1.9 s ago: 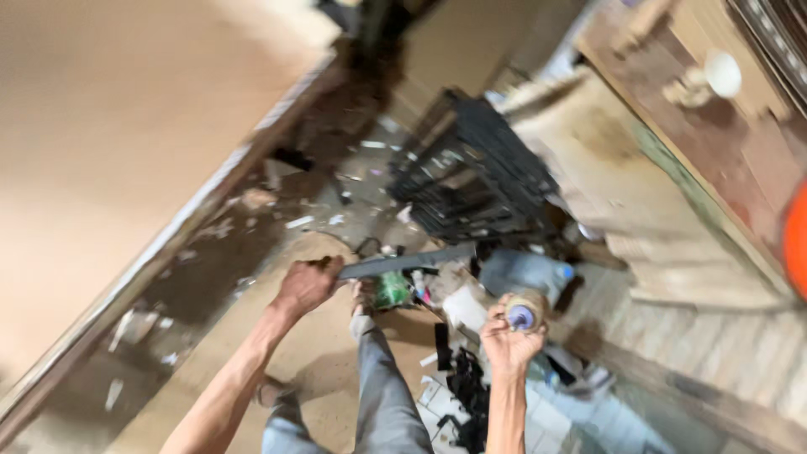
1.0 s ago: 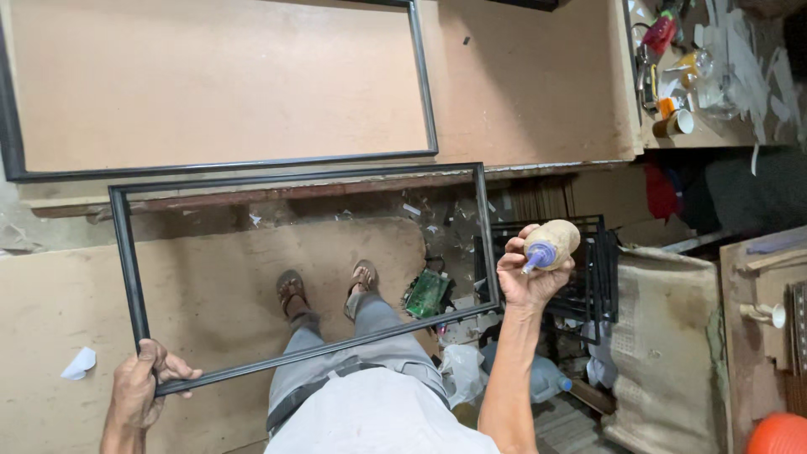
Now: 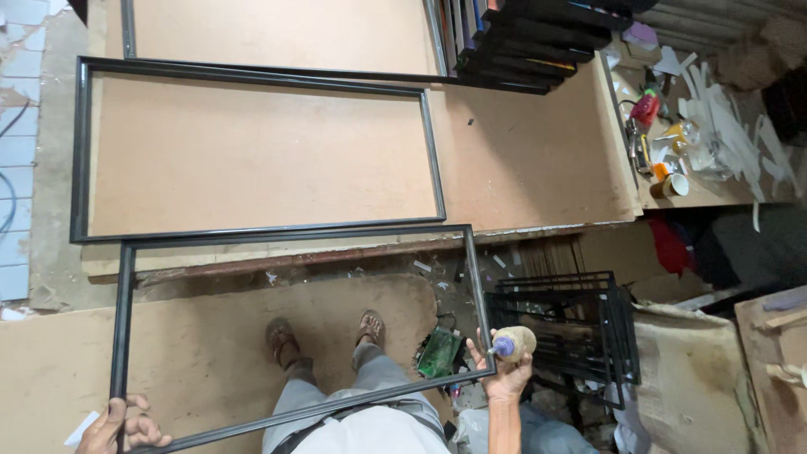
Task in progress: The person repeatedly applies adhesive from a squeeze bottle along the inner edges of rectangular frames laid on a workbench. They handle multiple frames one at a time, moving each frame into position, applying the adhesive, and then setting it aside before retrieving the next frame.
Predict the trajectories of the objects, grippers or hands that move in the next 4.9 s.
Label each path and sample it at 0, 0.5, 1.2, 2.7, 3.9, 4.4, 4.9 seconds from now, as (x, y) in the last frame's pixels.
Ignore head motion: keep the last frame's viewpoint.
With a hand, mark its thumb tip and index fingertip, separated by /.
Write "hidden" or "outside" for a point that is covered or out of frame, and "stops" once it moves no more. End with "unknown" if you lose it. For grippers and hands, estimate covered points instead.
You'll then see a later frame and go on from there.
glue squeeze bottle with purple nozzle: (512, 343) (506, 347) (495, 349) (542, 281) (192, 313) (187, 321) (183, 208)
black rectangular frame: (305, 325) (291, 332) (252, 326) (285, 274) (277, 294) stops
left hand: (125, 381)/(161, 386) (111, 370)/(145, 373) (41, 396)/(82, 387) (182, 391)/(171, 383) (218, 380)/(204, 368) (217, 386)/(205, 374) (222, 391)/(216, 382)
right hand: (528, 351)/(504, 329) (520, 355)/(496, 330) (510, 360)/(483, 332) (535, 280)/(534, 270) (203, 338)/(176, 293) (187, 348)/(167, 298) (177, 228)/(171, 195)

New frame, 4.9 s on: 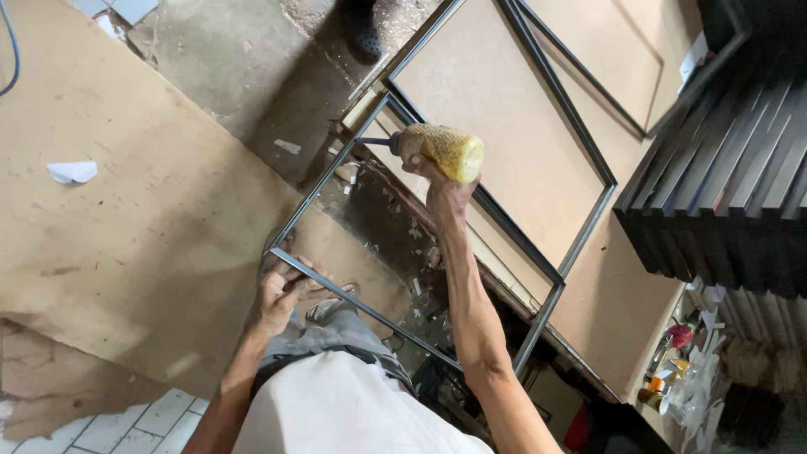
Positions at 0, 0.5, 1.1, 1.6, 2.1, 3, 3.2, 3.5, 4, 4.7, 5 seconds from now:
glue squeeze bottle with purple nozzle: (439, 150) (424, 163) (565, 304) (534, 318) (525, 393) (330, 209) (424, 275) (506, 351) (521, 392) (525, 418) (504, 424)
black rectangular frame: (416, 250) (416, 249) (412, 249) (410, 245) (416, 250) (430, 239) (435, 240) (429, 241) (447, 229) (523, 143) (548, 153)
black rectangular frame: (502, 113) (502, 113) (502, 113) (502, 113) (502, 113) (502, 113) (502, 113) (502, 113) (539, 117) (605, 51) (649, 52)
left hand: (313, 281)/(311, 270) (312, 283)/(309, 270) (266, 275)/(262, 262) (257, 259)/(248, 252) (274, 260)/(261, 254) (307, 269)/(301, 255) (306, 267)/(298, 256) (290, 253)/(283, 238) (292, 208)/(285, 189) (418, 90)/(410, 81) (460, 117)/(442, 133)
right hand: (421, 158)/(439, 134) (406, 161)/(433, 133) (544, 293)/(578, 288) (523, 315)/(551, 303) (512, 394)/(530, 376) (330, 226)/(330, 198) (412, 290)/(418, 264) (491, 357)/(502, 341) (533, 400)/(524, 376) (534, 426)/(529, 403) (517, 436)/(513, 409)

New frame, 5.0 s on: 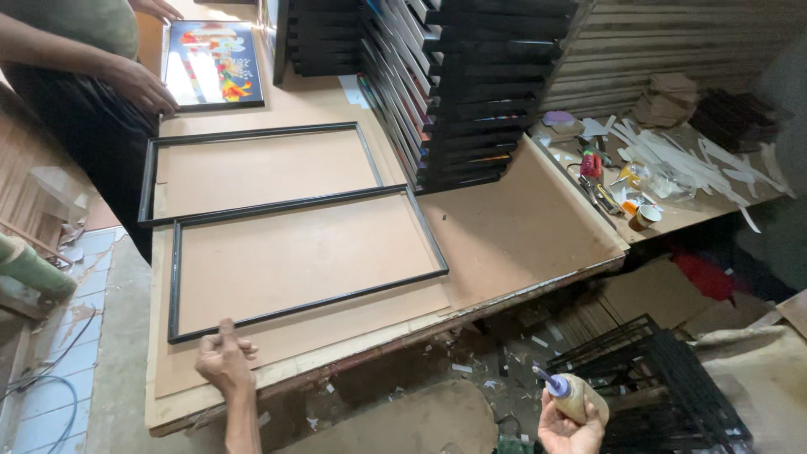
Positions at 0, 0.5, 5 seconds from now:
glue squeeze bottle with purple nozzle: (576, 399) outside outside
black rectangular frame: (305, 256) (424, 282) (424, 282)
left hand: (230, 319)/(236, 337) (540, 402)/(529, 403) (359, 371)/(363, 381)
right hand: (592, 394)/(568, 377) outside outside

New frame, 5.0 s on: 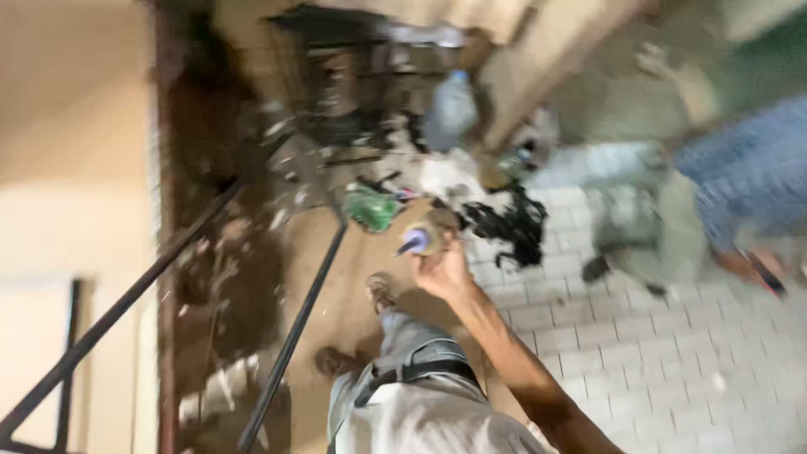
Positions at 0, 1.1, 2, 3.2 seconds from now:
glue squeeze bottle with purple nozzle: (429, 235) (302, 241) (197, 214) outside
black rectangular frame: (23, 366) outside outside outside
black rectangular frame: (189, 338) (207, 448) (142, 451) outside
left hand: (164, 439)/(187, 421) outside outside outside
right hand: (444, 227)/(418, 229) (314, 232)/(289, 240) (205, 198)/(186, 221) outside

